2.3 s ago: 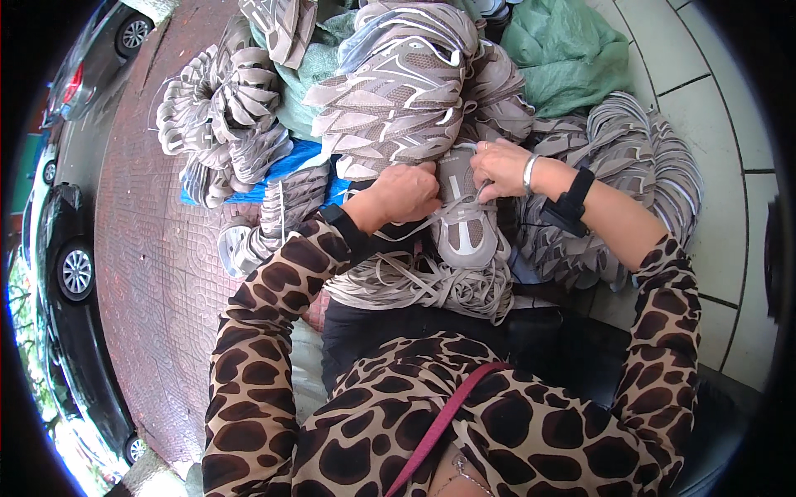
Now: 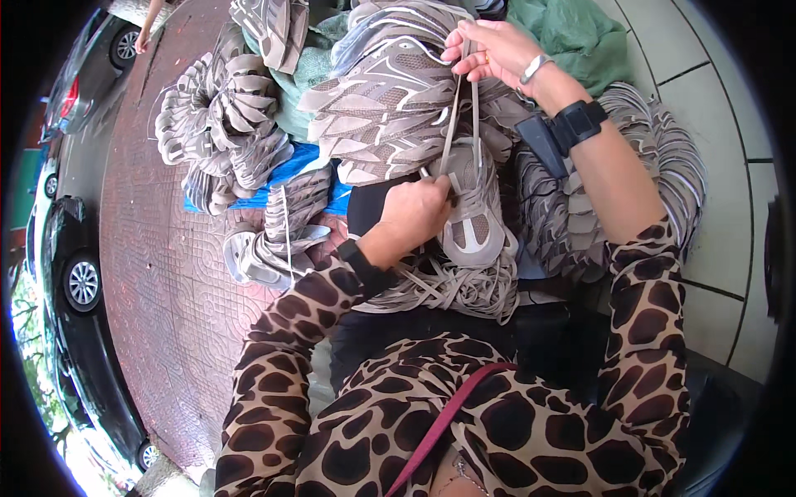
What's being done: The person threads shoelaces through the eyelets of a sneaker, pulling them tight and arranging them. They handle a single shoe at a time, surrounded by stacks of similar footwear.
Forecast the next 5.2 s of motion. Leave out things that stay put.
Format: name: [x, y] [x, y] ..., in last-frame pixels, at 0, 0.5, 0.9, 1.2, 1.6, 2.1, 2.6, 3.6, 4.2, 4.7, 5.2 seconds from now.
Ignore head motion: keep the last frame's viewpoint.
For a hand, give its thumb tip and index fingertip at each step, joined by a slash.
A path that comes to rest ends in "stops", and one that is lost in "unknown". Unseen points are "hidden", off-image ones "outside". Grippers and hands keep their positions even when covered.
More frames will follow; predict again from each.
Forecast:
flat beige shoelace: [455, 112] [456, 106] [445, 106] [441, 110] [425, 144] [499, 52] [479, 188] [503, 185] [504, 189] [482, 199] [438, 192]
left hand: [446, 200]/[439, 191] [453, 201]/[449, 194] [433, 199]/[431, 191] [446, 163]/[445, 147] [411, 80]/[433, 119] [234, 109]/[254, 103] [184, 279]/[190, 278] [441, 209]/[421, 185] [453, 202]/[431, 189] [225, 271]/[221, 270] [210, 275]/[221, 271]
right hand: [461, 23]/[452, 42] [468, 29]/[456, 49] [471, 20]/[460, 41] [457, 12]/[445, 37] [458, 53]/[460, 64] [609, 59]/[611, 72] [726, 147]/[719, 139] unknown

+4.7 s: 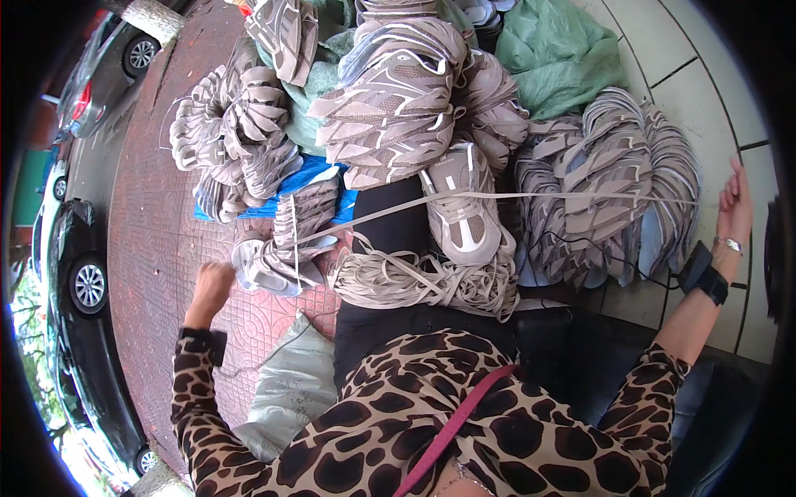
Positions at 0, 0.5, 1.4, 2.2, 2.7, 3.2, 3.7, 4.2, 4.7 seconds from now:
flat beige shoelace: [473, 194] [436, 197] [451, 198] [458, 198] [459, 200] [448, 172] [441, 124] [441, 115] [447, 125]
left hand: [233, 276]/[229, 274] [218, 279]/[228, 276] [416, 202]/[412, 206] [427, 197]/[428, 184] [431, 200]/[425, 193] [441, 143]/[439, 139] [441, 63]/[447, 81] outside [438, 192]/[437, 185]
right hand: [741, 170]/[732, 157] [488, 185]/[490, 191] [481, 181]/[489, 187] [480, 179]/[477, 166] [473, 182]/[479, 179] [450, 112]/[444, 126] outside [418, 69]/[420, 89] [453, 55]/[449, 77]

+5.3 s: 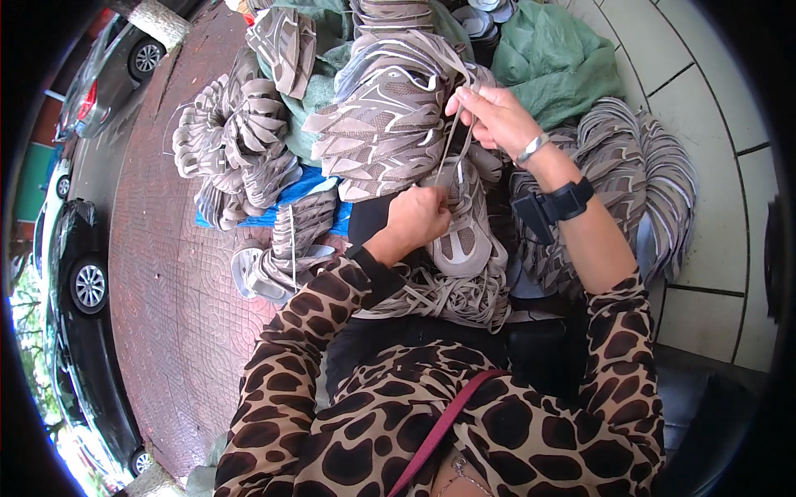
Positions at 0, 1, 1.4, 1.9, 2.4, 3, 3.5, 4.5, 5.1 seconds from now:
flat beige shoelace: [451, 137] [449, 134] [446, 133] [442, 138] [453, 122] [447, 124] [458, 142] [395, 232] [395, 230]
left hand: [440, 210]/[439, 202] [425, 215]/[433, 196] [437, 216]/[438, 206] [453, 227]/[447, 221] [423, 194]/[425, 173] [440, 172]/[442, 172] [452, 160]/[451, 176] [380, 238]/[378, 238] [359, 224]/[356, 193]
right hand: [461, 90]/[453, 113] [482, 70]/[473, 81] [477, 73]/[468, 88] [468, 74]/[455, 99] [454, 63]/[458, 84] [444, 59]/[440, 66] [510, 111]/[515, 108] [404, 228]/[411, 245] [423, 244]/[426, 248]

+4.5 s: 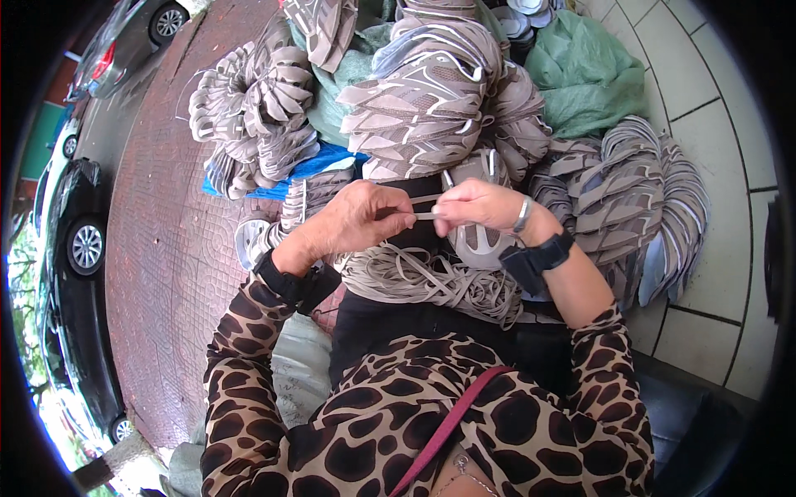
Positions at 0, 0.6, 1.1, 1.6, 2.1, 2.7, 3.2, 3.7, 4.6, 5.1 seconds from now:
flat beige shoelace: [424, 216] [421, 215] [469, 217] [467, 197] [466, 195] [465, 197] [465, 194] [475, 195] [519, 174] [559, 208]
left hand: [410, 221]/[407, 220] [389, 204]/[389, 171] [470, 222]/[463, 224] [459, 190]/[451, 187] [453, 187]/[446, 187] [451, 188]/[446, 187] [457, 190]/[457, 194] [464, 185]/[462, 186] [474, 166]/[503, 140] [472, 165]/[469, 159]
right hand: [435, 213]/[437, 232] [449, 232]/[449, 237] [478, 215]/[473, 222] [472, 209]/[476, 190] [481, 191]/[471, 187] [467, 203]/[469, 191] [479, 193]/[471, 187] [506, 202]/[503, 185] [584, 187]/[570, 177] [704, 290]/[703, 278]

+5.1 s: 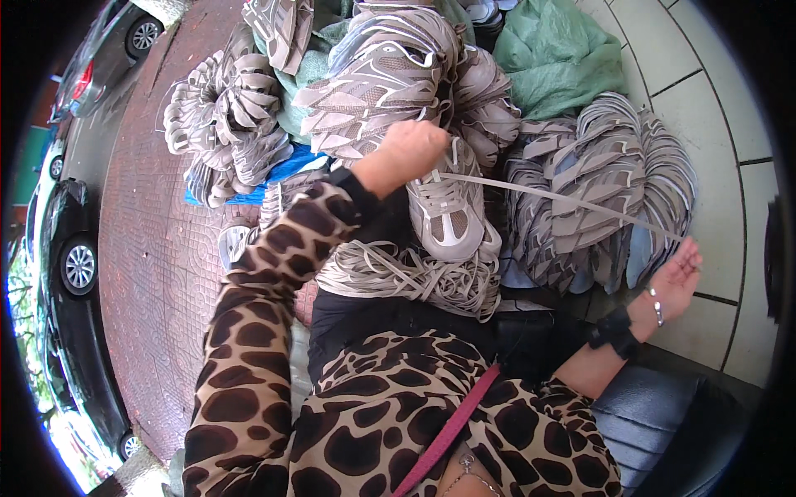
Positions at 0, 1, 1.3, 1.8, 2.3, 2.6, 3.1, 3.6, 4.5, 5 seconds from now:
flat beige shoelace: [535, 191] [403, 187] [447, 212] [444, 210] [441, 183] [443, 185] [443, 186] [438, 182] [432, 176] [434, 176]
left hand: [436, 154]/[433, 149] [250, 230]/[258, 253] [446, 235]/[432, 240] [446, 224]/[437, 224] [427, 180]/[424, 175] [431, 182]/[422, 179] [430, 180]/[421, 179] [423, 172]/[415, 163] [198, 262]/[202, 267] [206, 251]/[205, 254]
right hand: [696, 270]/[694, 257] [562, 134]/[529, 96] [472, 205]/[465, 197] [450, 212]/[449, 218] [449, 167]/[452, 167] [456, 165]/[459, 168] [446, 163]/[447, 162] [441, 161]/[443, 153] [540, 188]/[538, 182] [596, 161]/[593, 154]

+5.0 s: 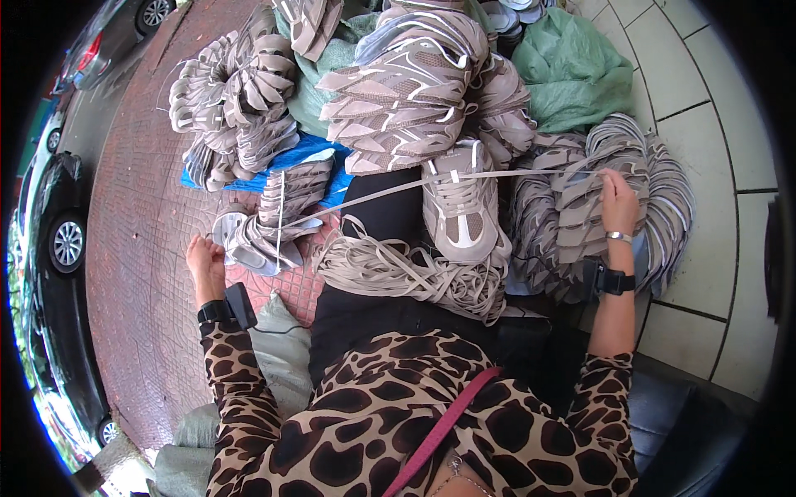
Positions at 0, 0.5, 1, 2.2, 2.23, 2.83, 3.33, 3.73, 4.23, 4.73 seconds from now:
flat beige shoelace: [453, 178] [451, 178] [459, 182] [461, 185] [461, 185] [460, 187] [459, 187] [463, 189] [462, 194] [460, 168]
left hand: [203, 235]/[201, 238] [225, 226]/[220, 220] [423, 183]/[419, 183] [425, 189]/[422, 189] [425, 189]/[422, 189] [429, 188]/[425, 188] [430, 189]/[428, 187] [435, 185]/[444, 174] [434, 186]/[428, 185] [459, 118]/[456, 120]
right hand: [604, 178]/[602, 172] [674, 216]/[677, 207] [498, 174]/[499, 171] [490, 179]/[498, 181] [490, 178]/[497, 180] [488, 173]/[493, 175] [488, 173]/[494, 175] [493, 171]/[486, 154] [484, 176]/[489, 176] [487, 94]/[479, 101]

